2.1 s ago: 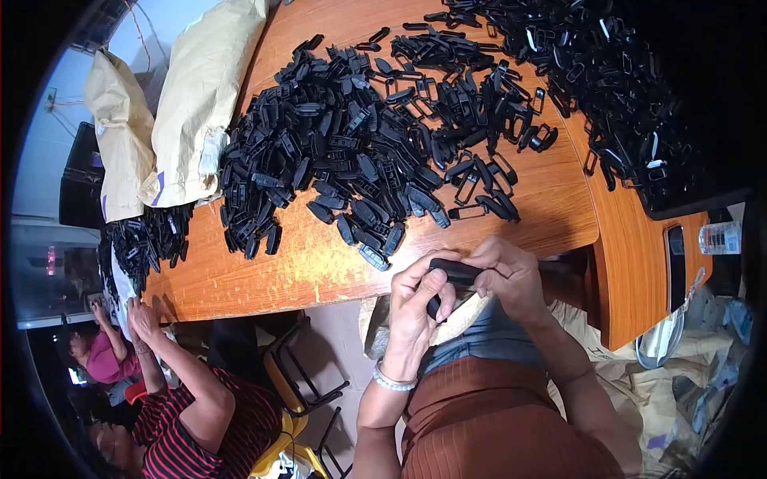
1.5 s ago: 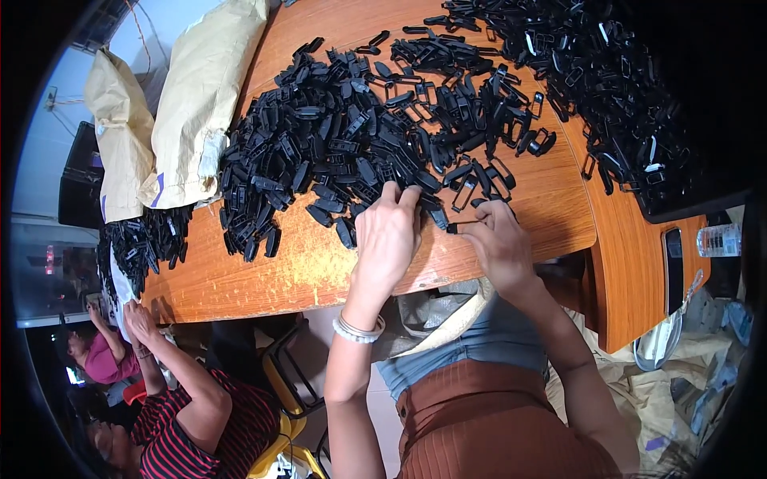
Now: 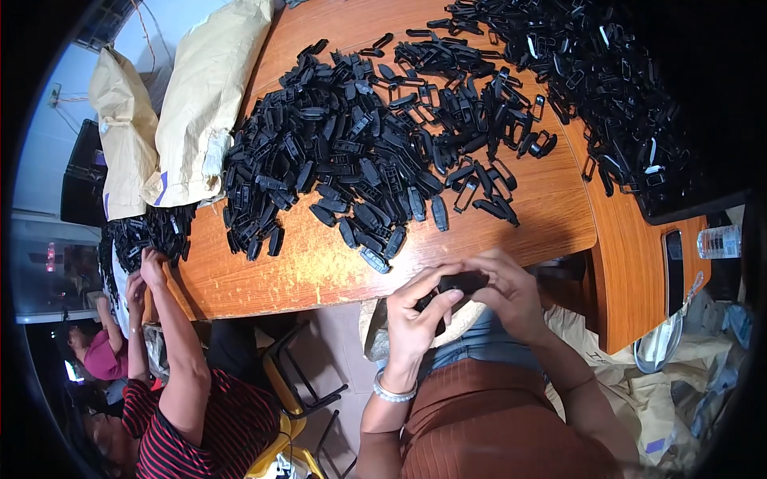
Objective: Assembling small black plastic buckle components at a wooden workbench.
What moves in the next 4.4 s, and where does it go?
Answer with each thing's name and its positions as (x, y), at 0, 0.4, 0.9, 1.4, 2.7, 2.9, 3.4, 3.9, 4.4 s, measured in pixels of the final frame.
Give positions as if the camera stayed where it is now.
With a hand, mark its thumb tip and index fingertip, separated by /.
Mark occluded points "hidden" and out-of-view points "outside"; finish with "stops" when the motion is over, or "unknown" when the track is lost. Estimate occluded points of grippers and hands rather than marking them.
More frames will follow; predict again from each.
black buckle frame: (489, 208) (489, 208) (489, 209) (498, 231) (448, 293) hidden hidden hidden hidden
black buckle frame: (505, 210) (505, 210) (505, 210) (505, 210) (505, 210) (505, 210) (497, 210) (467, 269) (451, 288)
black oval buckle cover: (374, 260) (374, 260) (374, 260) (374, 260) (374, 260) (374, 260) (362, 271) (439, 289) (437, 290)
left hand: (458, 294)/(457, 271) (444, 303)/(455, 286) (423, 271)/(413, 257) (423, 259)/(410, 256) (431, 295)/(449, 282) (362, 283)/(396, 292) (365, 273)/(358, 276) (449, 298)/(443, 278) (439, 301)/(436, 284)
right hand: (475, 293)/(465, 266) (470, 308)/(464, 292) (500, 223)/(498, 210) (494, 236)/(493, 225) (470, 293)/(460, 285) (480, 260)/(477, 256) (506, 226)/(507, 217) (478, 296)/(457, 273) (467, 298)/(447, 273)

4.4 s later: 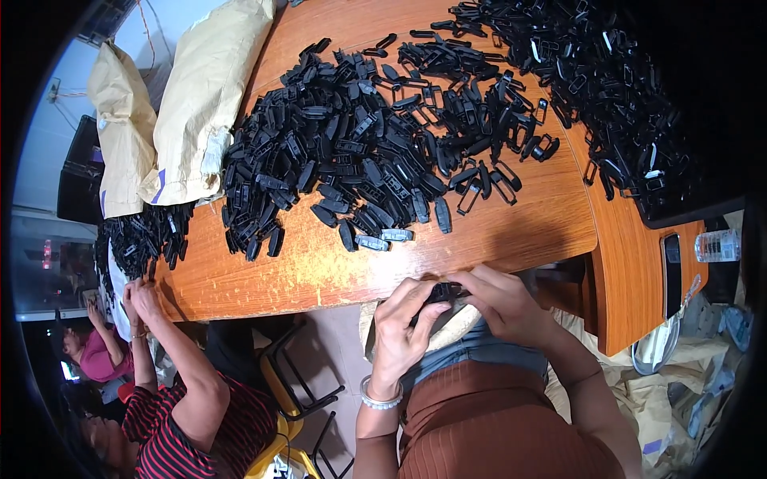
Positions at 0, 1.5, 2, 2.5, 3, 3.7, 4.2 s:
black buckle frame: (469, 196) (478, 240) (448, 291) (453, 292) hidden hidden hidden
black buckle frame: (484, 181) (484, 181) (484, 181) (484, 181) (484, 181) (515, 192) hidden
black oval buckle cover: (373, 243) (400, 266) (433, 292) (438, 292) hidden hidden hidden
black oval buckle cover: (397, 235) (397, 235) (397, 235) (397, 235) (397, 235) (406, 253) (452, 250)
left hand: (442, 303)/(438, 287) (404, 278)/(392, 274) (437, 302)/(428, 289) (443, 290)/(442, 274) (438, 311)/(434, 299) (416, 259)/(403, 237) (459, 259)/(449, 244)
right hand: (470, 300)/(450, 276) (483, 240)/(472, 222) (457, 302)/(445, 276) (459, 303)/(451, 275) (498, 244)/(498, 233) (511, 197)/(514, 187) (476, 243)/(468, 217)

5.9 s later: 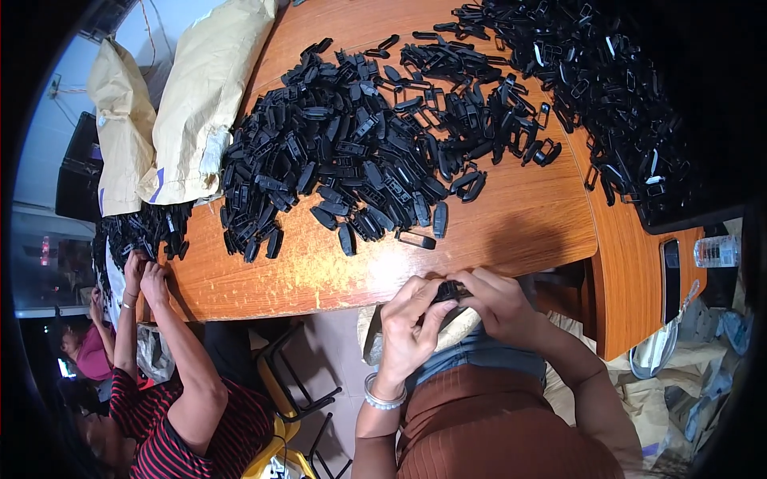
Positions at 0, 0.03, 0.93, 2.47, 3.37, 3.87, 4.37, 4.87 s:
black buckle frame: (416, 239) (416, 239) (411, 241) (449, 292) hidden hidden hidden hidden
black buckle frame: (475, 187) (475, 187) (475, 187) (475, 187) (497, 227) (471, 274) (454, 289) hidden
left hand: (447, 301)/(444, 283) (449, 300)/(447, 282) (355, 243)/(354, 249) (427, 288)/(446, 276) (416, 257)/(396, 261) (450, 293)/(438, 274) (458, 294)/(453, 273) (444, 308)/(443, 292)
right hand: (469, 298)/(455, 284) (468, 298)/(455, 284) (421, 256)/(425, 245) (462, 300)/(454, 283) (486, 240)/(487, 213) (478, 282)/(463, 255) (466, 299)/(460, 272) (482, 284)/(475, 281)

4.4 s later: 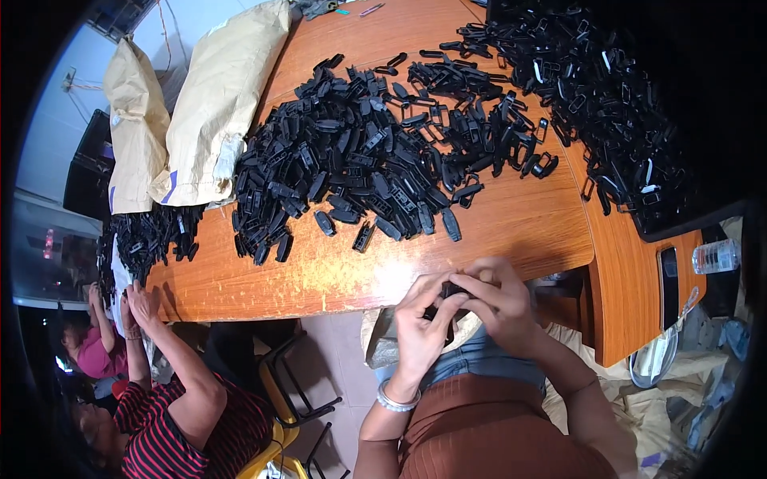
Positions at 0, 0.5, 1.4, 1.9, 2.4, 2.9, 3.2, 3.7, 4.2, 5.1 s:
black buckle frame: hidden hidden hidden (513, 183) (482, 279) (467, 281) (468, 297) hidden hidden hidden
black buckle frame: hidden (473, 188) (469, 211) (510, 215) (510, 215) (510, 215) (510, 215) (508, 213) (486, 247) (479, 282)
black oval buckle cover: (451, 225) (451, 225) (451, 225) (451, 225) (451, 225) (451, 225) (451, 225) (448, 218) (459, 261) (470, 282)
left hand: (459, 298)/(455, 277) (446, 313)/(445, 297) (419, 263)/(408, 256) (442, 268)/(434, 246) (459, 297)/(455, 269) (463, 292)/(462, 276) (455, 298)/(462, 280) (472, 229)/(459, 229) (460, 278)/(453, 259) (464, 285)/(475, 269)
right hand: (467, 302)/(461, 275) (482, 289)/(475, 286) (487, 214)/(482, 202) (504, 193)/(500, 178) (485, 279)/(470, 254) (473, 293)/(464, 270) (486, 298)/(478, 286) (508, 219)/(514, 202) (493, 257)/(480, 234) (490, 294)/(486, 278)

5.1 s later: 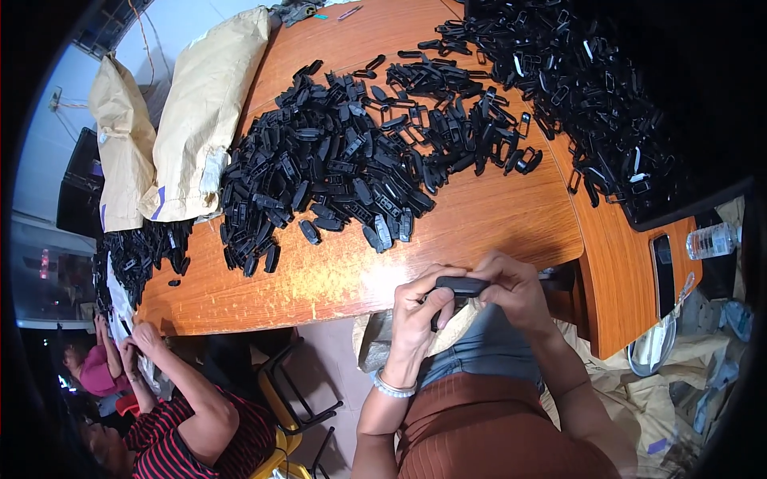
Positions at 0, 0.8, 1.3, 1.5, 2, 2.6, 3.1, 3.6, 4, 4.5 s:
pile of black buckle covers: (325, 166) (325, 166) (325, 166) (325, 166) (325, 166) (325, 166) (325, 166) (328, 179) (316, 190) (340, 183)
black buckle frame: hidden (482, 200) (474, 249) (470, 260) (455, 270) (431, 295) hidden hidden hidden hidden
left hand: (450, 288)/(461, 271) (391, 204)/(372, 213) (446, 271)/(436, 249) (446, 286)/(439, 265) (448, 278)/(442, 265) (430, 300)/(431, 287) (378, 276)/(357, 257) (222, 191)/(219, 183) (222, 237)/(219, 229) (263, 186)/(235, 183)
right hand: (477, 295)/(471, 281) (496, 206)/(496, 193) (475, 258)/(464, 234) (473, 269)/(459, 249) (464, 290)/(453, 272) (452, 299)/(440, 287) (494, 178)/(488, 171) (393, 77)/(386, 74) (290, 90)/(291, 89) (313, 111)/(311, 110)

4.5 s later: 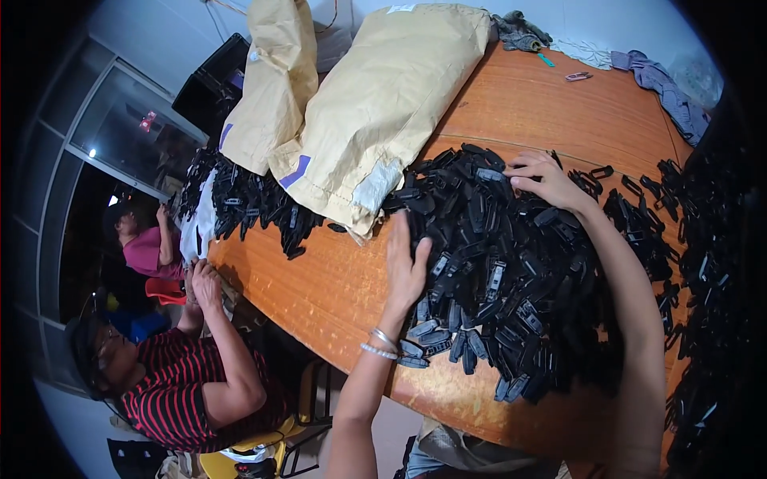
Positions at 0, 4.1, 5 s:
pile of black buckle covers: (497, 269) (512, 286) (523, 276)
left hand: (428, 239)/(396, 210) (475, 180)/(473, 155) (445, 178)/(448, 169)

